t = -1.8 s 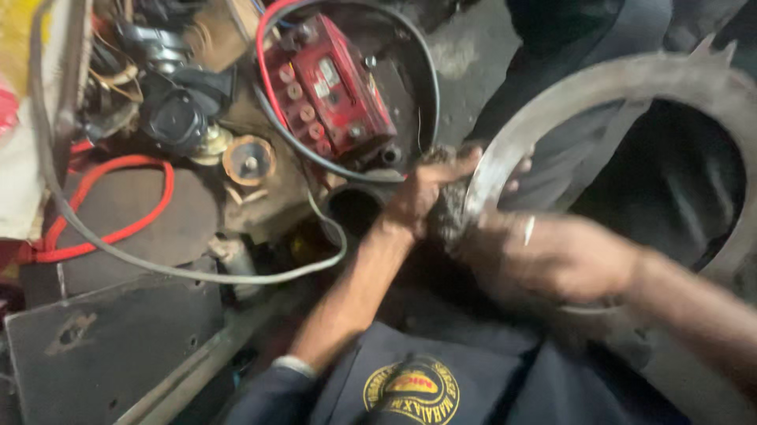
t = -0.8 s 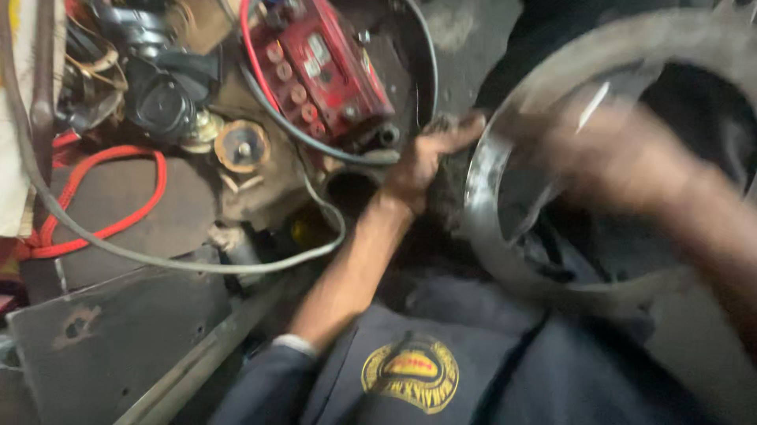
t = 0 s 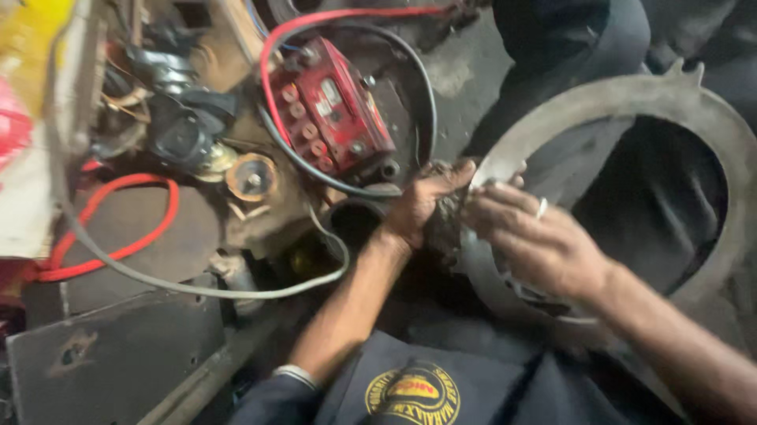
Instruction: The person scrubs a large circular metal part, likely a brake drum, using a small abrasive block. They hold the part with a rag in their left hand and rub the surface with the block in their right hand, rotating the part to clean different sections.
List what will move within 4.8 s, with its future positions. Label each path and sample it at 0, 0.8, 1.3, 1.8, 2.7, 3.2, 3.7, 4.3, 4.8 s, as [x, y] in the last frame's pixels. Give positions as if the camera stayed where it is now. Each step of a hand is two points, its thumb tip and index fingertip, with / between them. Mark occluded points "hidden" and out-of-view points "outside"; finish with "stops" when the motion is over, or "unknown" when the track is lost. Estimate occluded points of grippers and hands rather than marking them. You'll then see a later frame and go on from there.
large flat metal ring: [613, 201] [606, 210] [603, 210] [572, 217] [601, 187] [606, 195] [594, 196] [596, 196] [567, 208]
small dark abrasive block: [475, 213] [593, 102] [539, 128] [663, 132] outside [740, 265] [751, 270] [709, 263] [696, 262]
dirty grey rag: [445, 218] [444, 224] [446, 214] [435, 210] [474, 130] [466, 141] [469, 142] [470, 148] [456, 162]
left hand: [470, 169]/[494, 177] [467, 177]/[492, 178] [479, 174]/[495, 165] [480, 178]/[492, 155] [527, 95]/[549, 79] [521, 102]/[536, 84] [523, 108]/[533, 84] [528, 114]/[541, 100] [498, 120]/[511, 117]
right hand: [514, 224]/[498, 193] [599, 140]/[588, 117] [570, 156]/[561, 130] [623, 163]/[627, 114] outside [723, 278]/[756, 247] [742, 275]/outside [711, 267]/[723, 260] [688, 259]/[680, 267]

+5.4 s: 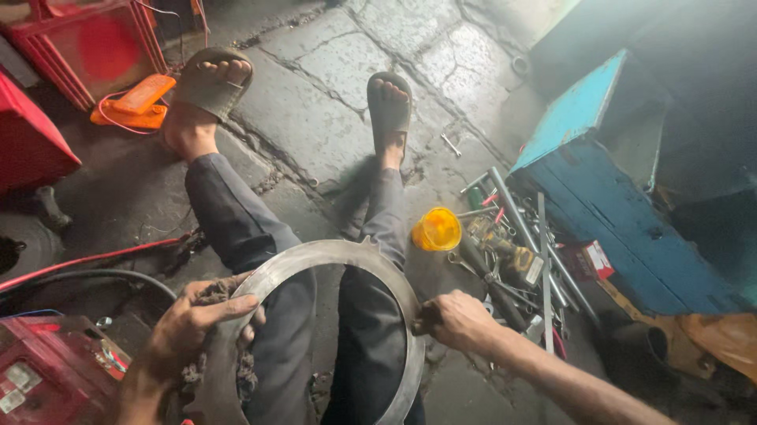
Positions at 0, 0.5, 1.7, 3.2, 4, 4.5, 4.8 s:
large flat metal ring: [316, 348] [316, 353] [318, 323] [327, 319] [313, 345] [327, 339] [334, 339]
small dark abrasive block: [425, 318] [419, 314] [415, 307] [414, 358] [455, 345] [434, 338] [435, 349]
dirty grey rag: [215, 342] [210, 349] [209, 327] [203, 331] [193, 413] [149, 353] [330, 236]
left hand: [249, 299]/[267, 296] [252, 297]/[275, 289] [255, 285]/[272, 264] [246, 287]/[262, 265] [205, 365]/[215, 355] [164, 293]/[160, 291] [344, 256]/[347, 226]
right hand: [424, 327]/[420, 321] [435, 319]/[425, 302] [418, 306]/[423, 308] [417, 359]/[436, 336] [466, 349]/[467, 340] [436, 344]/[436, 333] [440, 351]/[444, 330]

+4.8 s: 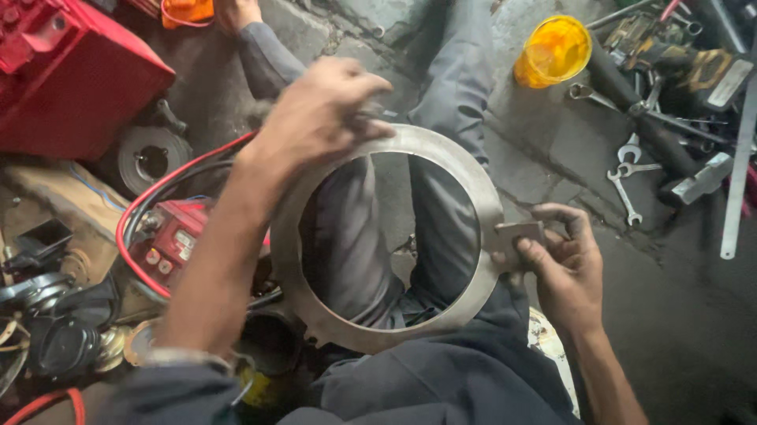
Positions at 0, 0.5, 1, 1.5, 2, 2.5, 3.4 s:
large flat metal ring: [388, 236] [381, 236] [424, 243] [395, 226] [390, 226] [399, 225] [397, 224]
small dark abrasive block: [519, 240] [564, 244] [467, 232] [333, 163] [322, 233] [328, 229] [336, 173]
dirty grey rag: [361, 116] [337, 197] [315, 268] [298, 278] [302, 273] [313, 274] [318, 283]
left hand: [384, 140]/[381, 98] [365, 153]/[356, 119] [348, 214]/[364, 199] [301, 258]/[312, 231] [283, 233]/[311, 241] [286, 237]/[320, 230] [294, 243]/[322, 236]
right hand: [526, 242]/[533, 217] [557, 258]/[563, 228] [482, 239]/[477, 223] [357, 182]/[328, 162] [355, 228]/[329, 216] [372, 219]/[343, 197] [358, 215]/[327, 197]

